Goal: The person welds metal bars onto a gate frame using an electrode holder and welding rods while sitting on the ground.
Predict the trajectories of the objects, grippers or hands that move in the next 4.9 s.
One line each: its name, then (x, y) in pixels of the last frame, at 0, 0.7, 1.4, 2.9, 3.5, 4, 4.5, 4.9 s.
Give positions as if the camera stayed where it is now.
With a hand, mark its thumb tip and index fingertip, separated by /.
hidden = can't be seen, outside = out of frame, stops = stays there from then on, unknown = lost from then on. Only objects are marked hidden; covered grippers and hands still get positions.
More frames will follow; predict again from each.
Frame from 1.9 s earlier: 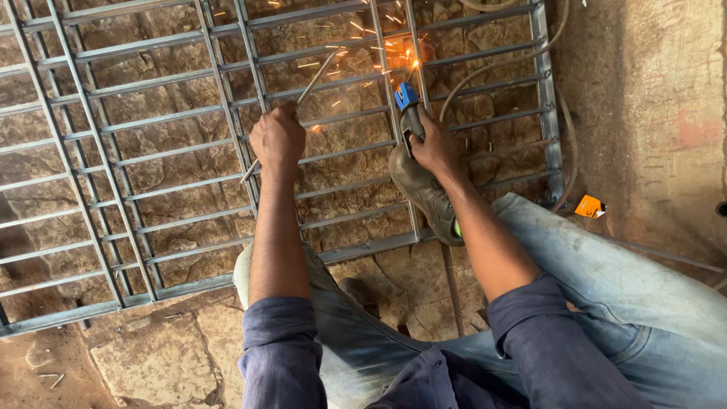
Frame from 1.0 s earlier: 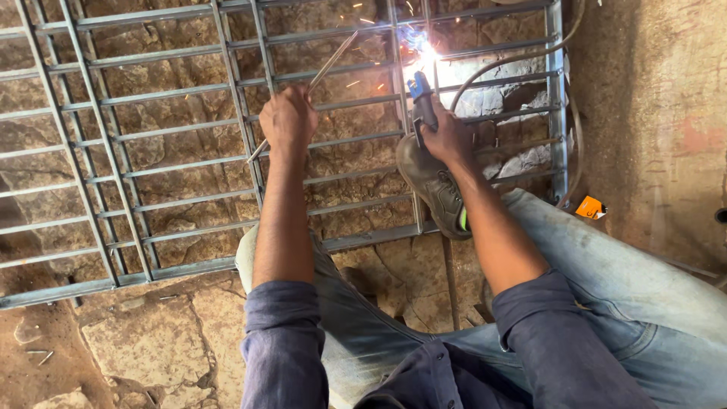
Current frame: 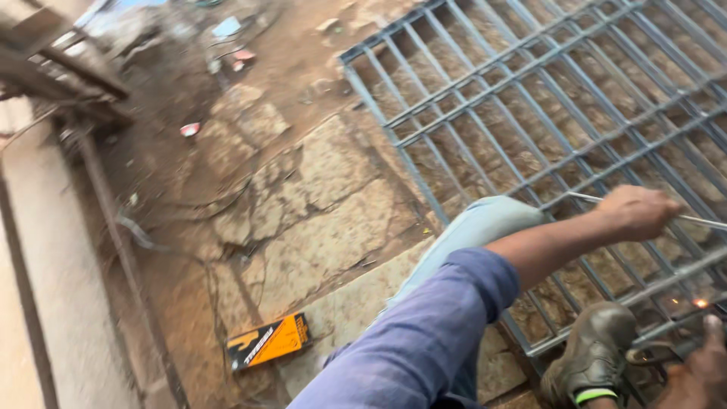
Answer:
blue and black electrode holder: (713, 333) (575, 299) (555, 308) (546, 318) (544, 319) (547, 317) (571, 333) (571, 336)
bunch of welding rods: (653, 211) (568, 206) (574, 217) (556, 216) stops
left hand: (671, 221)/(684, 218) (574, 212)/(574, 213) (584, 222)/(589, 221) (568, 217)/(569, 218) (569, 218)/(566, 217) (566, 217)/(564, 218) (563, 217)/(563, 218) (558, 217)/(560, 219)
right hand: (694, 300)/(709, 300) (551, 304)/(570, 300) (531, 315)/(572, 312) (527, 323)/(558, 325) (524, 325)/(549, 328) (526, 325)/(562, 325) (548, 333)/(587, 339) (547, 338)/(582, 346)

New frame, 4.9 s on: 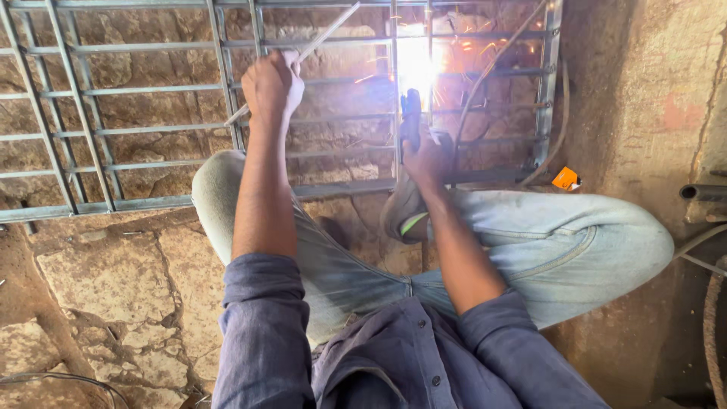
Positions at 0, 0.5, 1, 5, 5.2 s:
blue and black electrode holder: (411, 117) (409, 118) (408, 118) (383, 183) (384, 180)
right hand: (403, 139)/(423, 113) (402, 139)/(422, 113) (399, 138)/(418, 117) (382, 210)/(394, 180) (383, 207)/(396, 178)

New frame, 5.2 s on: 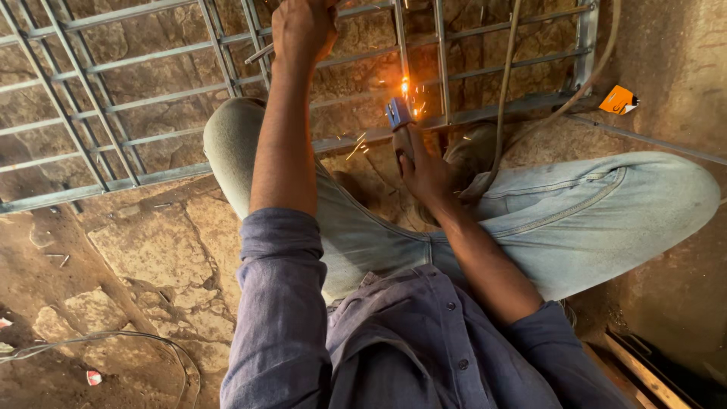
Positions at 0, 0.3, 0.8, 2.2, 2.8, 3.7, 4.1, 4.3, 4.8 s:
blue and black electrode holder: (401, 127) (416, 120) (422, 119) (429, 82) (437, 75) (430, 79) stops
bunch of welding rods: hidden (303, 27) (307, 24) (305, 11) (293, 44) (299, 50) (300, 50) (295, 51) (301, 49)
right hand: (402, 158)/(413, 123) (412, 151)/(430, 116) (415, 145)/(436, 114) (424, 114)/(437, 87) (433, 83)/(437, 71) (427, 86)/(424, 76) stops

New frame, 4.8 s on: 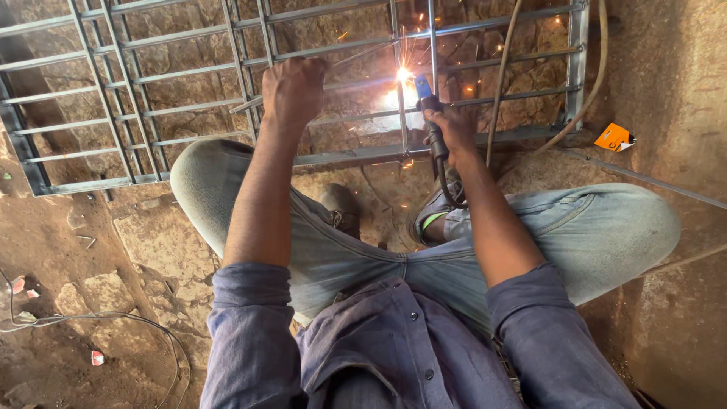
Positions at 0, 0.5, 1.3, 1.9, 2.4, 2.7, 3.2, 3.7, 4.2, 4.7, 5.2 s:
blue and black electrode holder: (431, 108) (436, 103) (458, 103) (457, 106) (457, 107) (458, 105) (455, 25) (416, 32) stops
bunch of welding rods: (311, 73) (313, 73) (315, 74) (314, 75) (319, 75) (320, 74) (299, 95) (277, 113) stops
left hand: (311, 73)/(320, 75) (305, 76)/(319, 76) (309, 68)/(312, 76) (314, 72)/(325, 76) (316, 77)/(325, 82) (321, 77)/(331, 74) (295, 96)/(310, 88) (273, 116)/(287, 109) (269, 119)/(289, 106) (277, 117)/(288, 110) (278, 116)/(288, 110)
right hand: (425, 108)/(422, 104) (434, 102)/(432, 98) (459, 101)/(455, 103) (457, 103)/(453, 107) (455, 102)/(452, 105) (456, 100)/(455, 104) (458, 12)/(449, 25) (412, 22)/(411, 37) (413, 22)/(411, 26) stops

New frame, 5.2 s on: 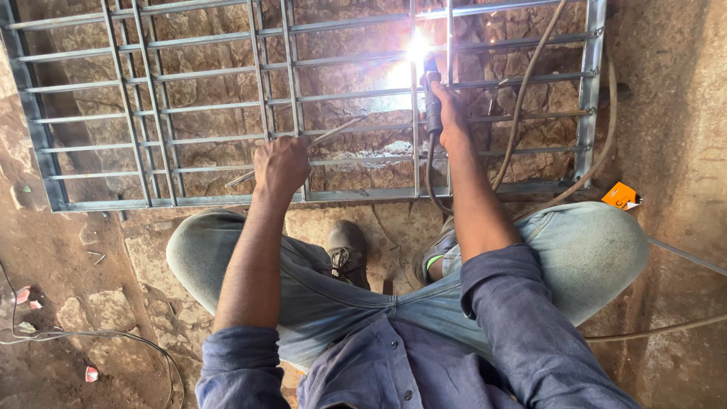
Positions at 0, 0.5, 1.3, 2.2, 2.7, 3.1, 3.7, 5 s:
blue and black electrode holder: (432, 85) (443, 83) (460, 80) (458, 84) (459, 80) (476, 68) (444, 155) (430, 164)
bunch of welding rods: (294, 151) (295, 148) (299, 147) (299, 146) (300, 146) (299, 126) (362, 72) (296, 73)
left hand: (295, 152)/(305, 146) (296, 152)/(302, 150) (300, 146)/(309, 143) (299, 147)/(311, 142) (302, 143)/(306, 145) (301, 130)/(302, 120) (363, 78)/(348, 89) (329, 68)/(333, 76)
right hand: (432, 76)/(426, 79) (435, 70)/(428, 74) (463, 67)/(456, 71) (461, 69)/(458, 67) (461, 67)/(454, 78) (488, 58)/(469, 60) (455, 150)/(429, 158) (438, 171)/(414, 183)

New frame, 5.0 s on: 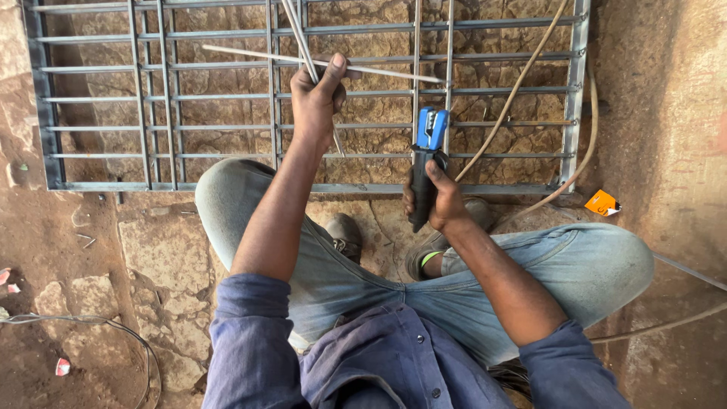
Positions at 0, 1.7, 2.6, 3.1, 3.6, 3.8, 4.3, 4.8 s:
blue and black electrode holder: (427, 159) (469, 126) (465, 129) (450, 126) (454, 118) (462, 116) (696, 199) (659, 334)
bunch of welding rods: (309, 62) (369, 78) (341, 32) (310, 19) (325, 30) (354, 35) (357, 17) (388, 41)
single welding rod: (323, 64) (416, 72) (336, 72) (324, 75) (326, 66) (346, 67) (502, 152) (643, 228)
left hand: (340, 60)/(342, 69) (390, 74)/(389, 68) (377, 77)/(380, 80) (357, 73)/(352, 77) (365, 73)/(366, 76) (376, 78)/(382, 75) (365, 52)/(384, 68) (362, 71)/(367, 86)
right hand: (434, 164)/(411, 178) (457, 137)/(455, 149) (460, 135)/(450, 147) (440, 136)/(436, 145) (436, 129)/(433, 141) (445, 127)/(439, 128) (688, 218)/(667, 201) (625, 325)/(662, 328)

